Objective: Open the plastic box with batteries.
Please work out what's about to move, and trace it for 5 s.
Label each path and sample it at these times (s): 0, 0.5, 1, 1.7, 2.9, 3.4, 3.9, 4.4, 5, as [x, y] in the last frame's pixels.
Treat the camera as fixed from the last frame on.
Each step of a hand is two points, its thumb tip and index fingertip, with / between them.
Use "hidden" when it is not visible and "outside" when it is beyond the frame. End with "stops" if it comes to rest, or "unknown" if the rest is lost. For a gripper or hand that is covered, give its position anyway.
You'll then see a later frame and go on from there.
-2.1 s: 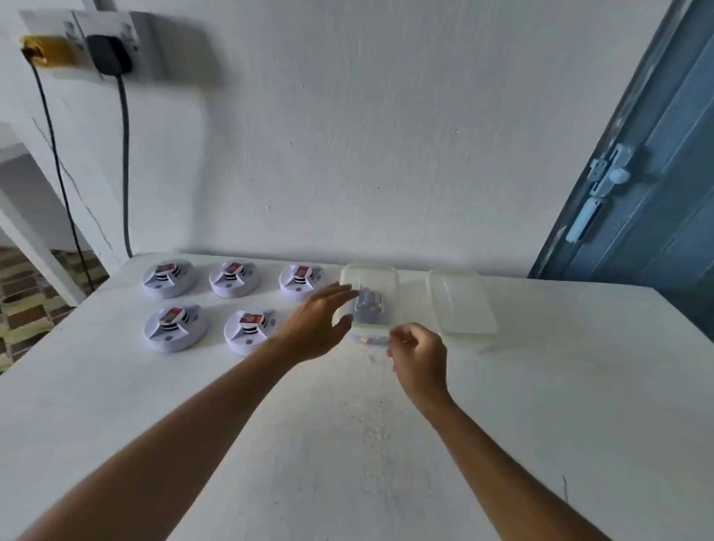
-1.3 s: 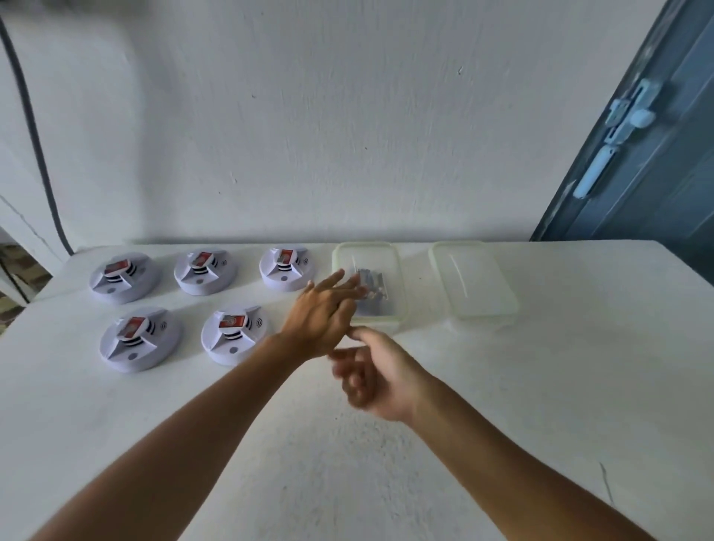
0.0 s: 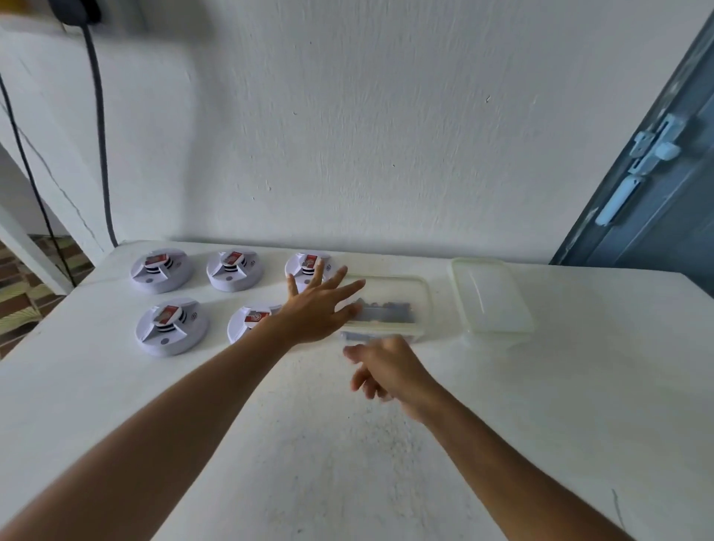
green-rimmed plastic lid: [382, 306] [385, 303] [373, 299] [381, 302] [378, 297] [368, 300] [376, 299] [372, 298] [367, 297]
left hand: [359, 303]/[363, 277] [360, 306]/[362, 279] [369, 323]/[364, 322] [372, 306]/[363, 271] [379, 320]/[381, 316] [353, 307]/[351, 284] [350, 302]/[353, 278] stops
right hand: [345, 343]/[351, 360] [381, 324]/[376, 344] [391, 285]/[388, 275] [391, 320]/[405, 318] [395, 271]/[391, 278] [383, 295]/[409, 289] [357, 322]/[356, 338] [363, 322]/[355, 339] [374, 287]/[386, 267]

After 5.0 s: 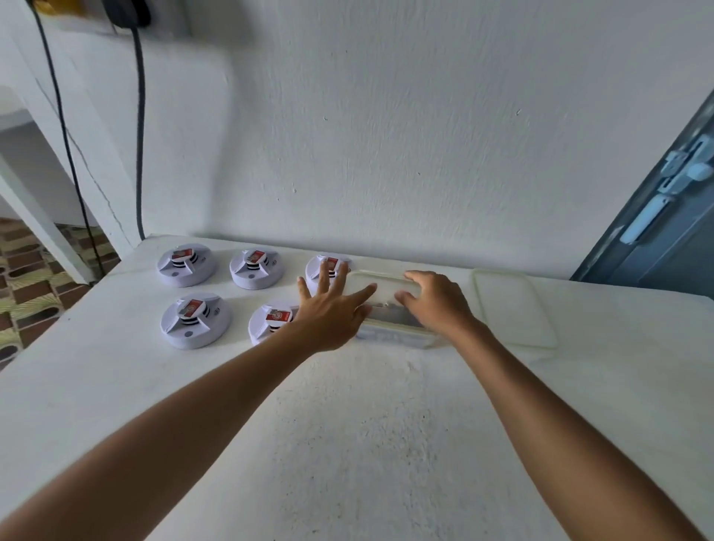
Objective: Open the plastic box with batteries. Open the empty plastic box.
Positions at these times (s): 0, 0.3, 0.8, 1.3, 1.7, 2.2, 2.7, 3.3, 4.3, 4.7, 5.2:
clear plastic box with batteries: [390, 321] [388, 340] [395, 320] [401, 322] [401, 322] [400, 302] [406, 287] [404, 309] [409, 304] stops
green-rimmed plastic lid: [388, 302] [388, 325] [396, 305] [381, 264] [355, 263] [340, 272] [385, 326] [406, 342] stops
left hand: [368, 305]/[372, 280] [366, 297]/[350, 267] [377, 298]/[353, 278] [386, 227]/[379, 228] [338, 235]/[347, 235] [316, 257]/[334, 236] [358, 309]/[364, 298] [351, 315]/[352, 303] [495, 285]/[500, 272] [500, 313]/[521, 309] [511, 318]/[514, 314]
right hand: [395, 293]/[406, 274] [405, 308]/[434, 291] [416, 304]/[435, 298] [401, 239]/[403, 230] [378, 270]/[361, 263] [417, 371]/[409, 349] [417, 339]/[411, 333] [418, 360]/[403, 352] [487, 353]/[484, 359] [515, 346]/[514, 353] [520, 372]/[537, 392]

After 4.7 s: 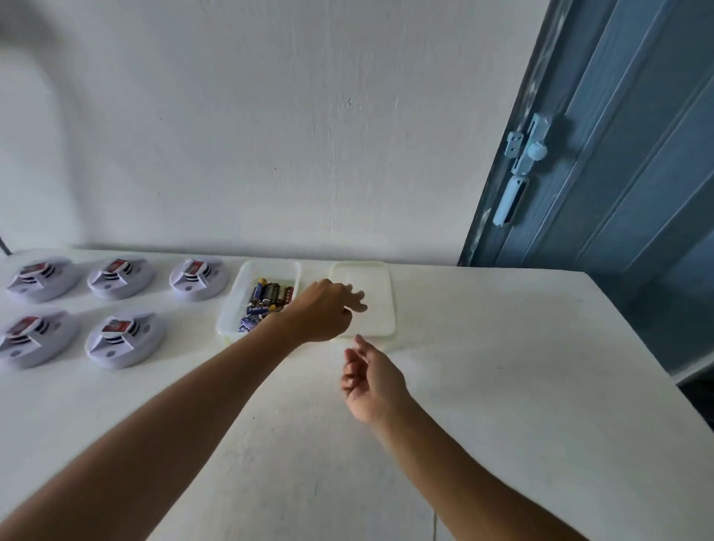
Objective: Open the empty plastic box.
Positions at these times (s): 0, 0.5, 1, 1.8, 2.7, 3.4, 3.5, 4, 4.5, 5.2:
empty clear plastic box: [364, 312] [362, 313] [369, 307] [383, 301] [376, 296] [382, 306] [378, 306] [376, 305] [377, 307] [389, 306]
green-rimmed plastic lid: [364, 298] [362, 299] [369, 293] [383, 287] [377, 283] [382, 292] [378, 293] [376, 292] [377, 294] [389, 293]
left hand: [339, 306]/[369, 300] [351, 311]/[362, 306] [398, 336]/[391, 294] [353, 311]/[380, 289] [365, 289]/[378, 298] [381, 297]/[370, 277] [380, 304]/[368, 276] [385, 307]/[360, 282] [384, 306]/[361, 281] [381, 307]/[378, 285]
right hand: [350, 339]/[347, 347] [321, 367]/[331, 387] [407, 284]/[399, 277] [375, 307]/[372, 322] [361, 298]/[365, 277] [402, 305]/[421, 305] [387, 312]/[412, 310] [373, 328]/[371, 337] [341, 342]/[341, 369] [391, 318]/[411, 319]

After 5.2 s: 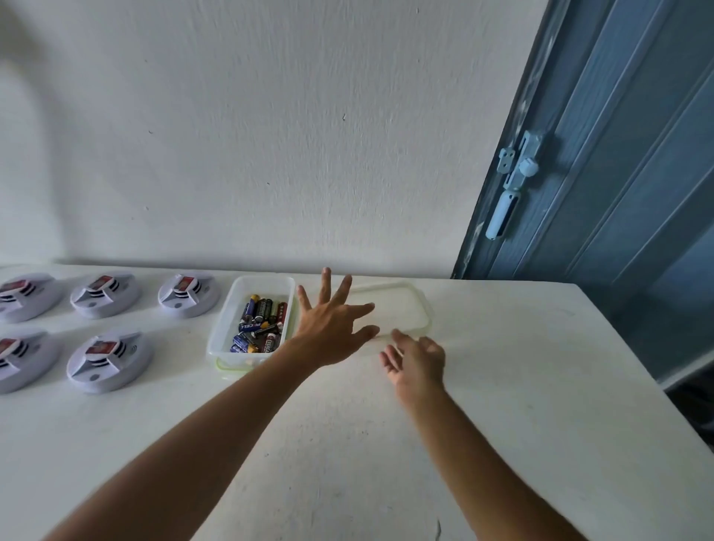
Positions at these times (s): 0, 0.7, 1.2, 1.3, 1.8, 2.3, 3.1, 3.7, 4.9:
empty clear plastic box: [385, 322] [379, 328] [379, 327] [379, 326] [380, 327] [366, 328] [370, 323] [412, 290] [374, 324]
green-rimmed plastic lid: [385, 309] [379, 314] [379, 313] [379, 313] [380, 312] [366, 314] [364, 306] [344, 321] [366, 339]
left hand: [377, 324]/[374, 300] [370, 327]/[369, 299] [375, 338]/[371, 301] [377, 333]/[370, 300] [378, 320]/[371, 293] [395, 337]/[371, 295] [404, 319]/[390, 287] [313, 326]/[311, 308] [321, 345]/[329, 348]
right hand: [387, 335]/[407, 335] [369, 342]/[365, 342] [411, 345]/[407, 357] [437, 311]/[433, 317] [398, 325]/[421, 314] [408, 331]/[404, 337] [418, 326]/[393, 346] [438, 323]/[432, 322] [405, 342]/[404, 334]

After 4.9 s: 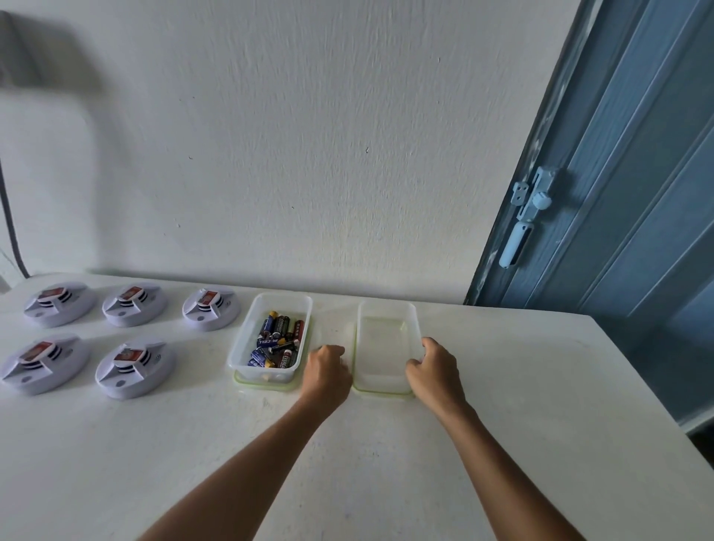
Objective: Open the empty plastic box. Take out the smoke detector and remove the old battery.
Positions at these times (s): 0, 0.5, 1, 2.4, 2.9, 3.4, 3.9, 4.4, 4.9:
white smoke detector: [135, 368] [135, 368] [134, 370] [85, 350] [80, 358] [31, 333] [100, 317] [339, 298] [389, 294]
white detector mounting plate: hidden hidden hidden [130, 347] [127, 354] [139, 369] [142, 375] stops
blue and gold battery: hidden hidden hidden hidden hidden [67, 349] [132, 336] [351, 319] [363, 329]
dark blue and gold battery: hidden hidden hidden hidden hidden [54, 340] [120, 325] [347, 308] hidden
left hand: [335, 364]/[342, 368] [326, 322]/[329, 310] [157, 386]/[169, 344] [103, 326]/[129, 319] [108, 327]/[136, 337] [34, 307]/[69, 307] [107, 298]/[137, 296] [330, 283]/[349, 266] [381, 282]/[387, 262]
right hand: [418, 365]/[417, 357] [382, 334]/[393, 304] [160, 362]/[158, 316] [101, 367]/[146, 332] [99, 369]/[137, 340] [115, 387]/[145, 361] [148, 337]/[150, 330] [350, 317]/[352, 312] [384, 312]/[389, 311]

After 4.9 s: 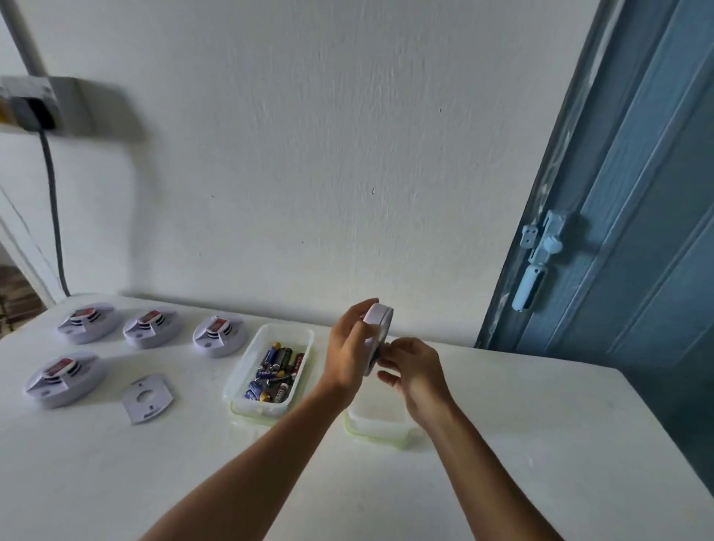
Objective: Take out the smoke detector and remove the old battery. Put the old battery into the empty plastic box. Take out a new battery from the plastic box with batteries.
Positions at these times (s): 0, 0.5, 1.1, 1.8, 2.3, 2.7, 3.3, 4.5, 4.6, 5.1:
white smoke detector: [376, 337] [343, 332] [347, 331] [337, 331] [329, 343] [290, 346] [211, 334] [206, 326] stops
blue and gold battery: [360, 368] [372, 376] stops
dark blue and gold battery: hidden hidden [349, 335] [374, 342] [364, 351] [355, 358] [343, 368] stops
blue battery with white lettering: hidden hidden hidden hidden hidden hidden [265, 381] [215, 338] stops
left hand: [373, 323]/[383, 302] [343, 319]/[358, 307] [338, 314]/[365, 318] [323, 311]/[346, 312] [316, 322]/[336, 322] [272, 326]/[300, 324] [194, 315]/[222, 311] [184, 305]/[222, 301] [183, 305]/[218, 300] [181, 304]/[217, 298]
right hand: [380, 352]/[384, 351] [385, 357]/[379, 356] [353, 345]/[350, 335] [380, 329]/[379, 324] unknown

